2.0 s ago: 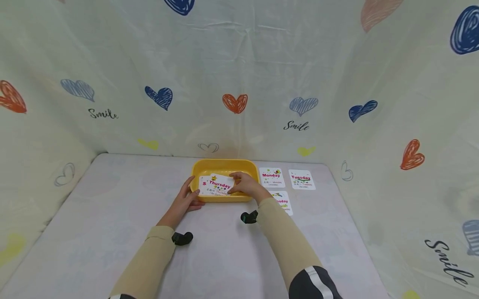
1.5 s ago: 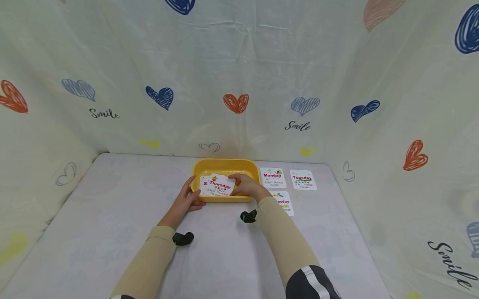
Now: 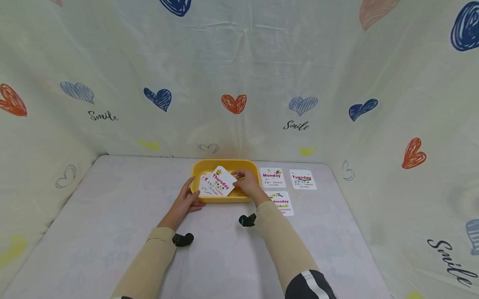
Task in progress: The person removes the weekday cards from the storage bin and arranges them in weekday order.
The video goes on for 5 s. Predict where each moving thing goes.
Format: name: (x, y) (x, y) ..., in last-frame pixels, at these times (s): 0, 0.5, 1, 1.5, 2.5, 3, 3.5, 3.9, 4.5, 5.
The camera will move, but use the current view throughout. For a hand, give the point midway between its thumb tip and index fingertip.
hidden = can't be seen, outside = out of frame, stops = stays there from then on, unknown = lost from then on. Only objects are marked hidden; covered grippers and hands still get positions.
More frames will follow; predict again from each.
Thursday card: (221, 181) (222, 181) (226, 181) (235, 174) (271, 187) (283, 194) (296, 199) (304, 201) (309, 202) (309, 203)
right hand: (229, 180) (231, 177) (236, 169) (248, 165) (277, 179) (291, 188) (304, 194) (310, 198) (316, 201) (316, 202)

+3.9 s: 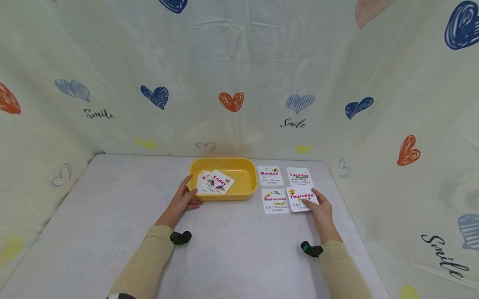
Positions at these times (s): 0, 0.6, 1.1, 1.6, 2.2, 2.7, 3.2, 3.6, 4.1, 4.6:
right hand: (308, 196) (313, 198) (313, 200) (313, 201) (312, 203) (304, 195) (269, 190) (250, 186) (230, 182) (223, 183)

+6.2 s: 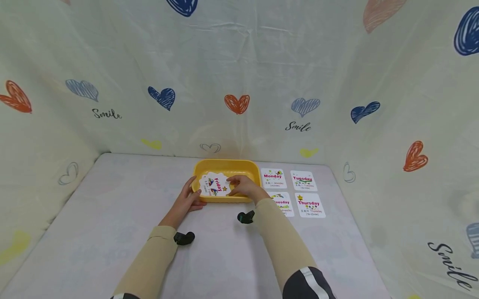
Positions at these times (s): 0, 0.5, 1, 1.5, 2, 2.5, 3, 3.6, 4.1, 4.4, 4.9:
Friday card: (217, 184) (217, 186) (214, 186) (214, 186) (214, 185) (215, 185) (217, 186) (217, 181) (228, 177) (235, 181) (245, 196)
right hand: (224, 188) (224, 188) (219, 189) (218, 186) (219, 186) (220, 185) (221, 185) (224, 173) (235, 166) (239, 171) (246, 184)

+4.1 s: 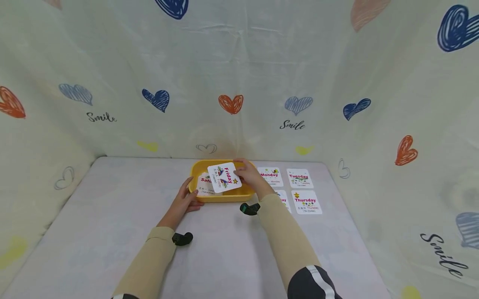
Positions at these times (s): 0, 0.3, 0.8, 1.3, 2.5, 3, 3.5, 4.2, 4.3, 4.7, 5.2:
Friday card: (225, 177) (230, 181) (240, 197) (251, 210) (278, 235) (280, 232) (281, 232) (281, 232) (281, 232) (281, 232) (279, 224)
right hand: (231, 166) (236, 170) (242, 183) (251, 204) (280, 228) (281, 226) (281, 228) (281, 228) (281, 228) (281, 228) (279, 224)

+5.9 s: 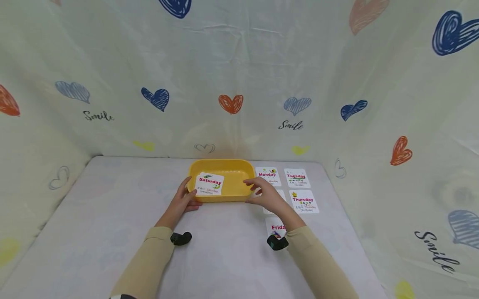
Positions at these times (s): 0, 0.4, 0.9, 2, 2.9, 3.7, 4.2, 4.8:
Saturday card: (210, 184) (210, 184) (209, 184) (209, 185) (210, 185) (210, 185) (212, 181) (219, 177)
right hand: (242, 193) (225, 183) (216, 183) (215, 187) (218, 186) (218, 185) (220, 181) (228, 170)

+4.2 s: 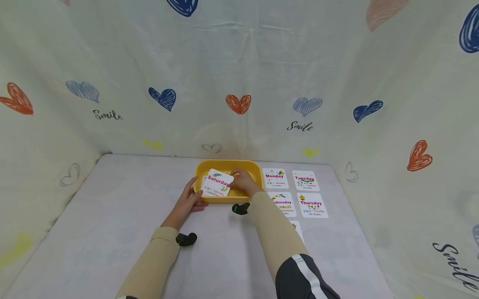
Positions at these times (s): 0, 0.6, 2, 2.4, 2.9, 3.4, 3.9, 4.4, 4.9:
Saturday card: (218, 182) (226, 178) (270, 192) (284, 206) (303, 218) (317, 232) (324, 235) stops
right hand: (226, 181) (234, 170) (276, 183) (288, 197) (307, 213) (322, 227) (329, 231) stops

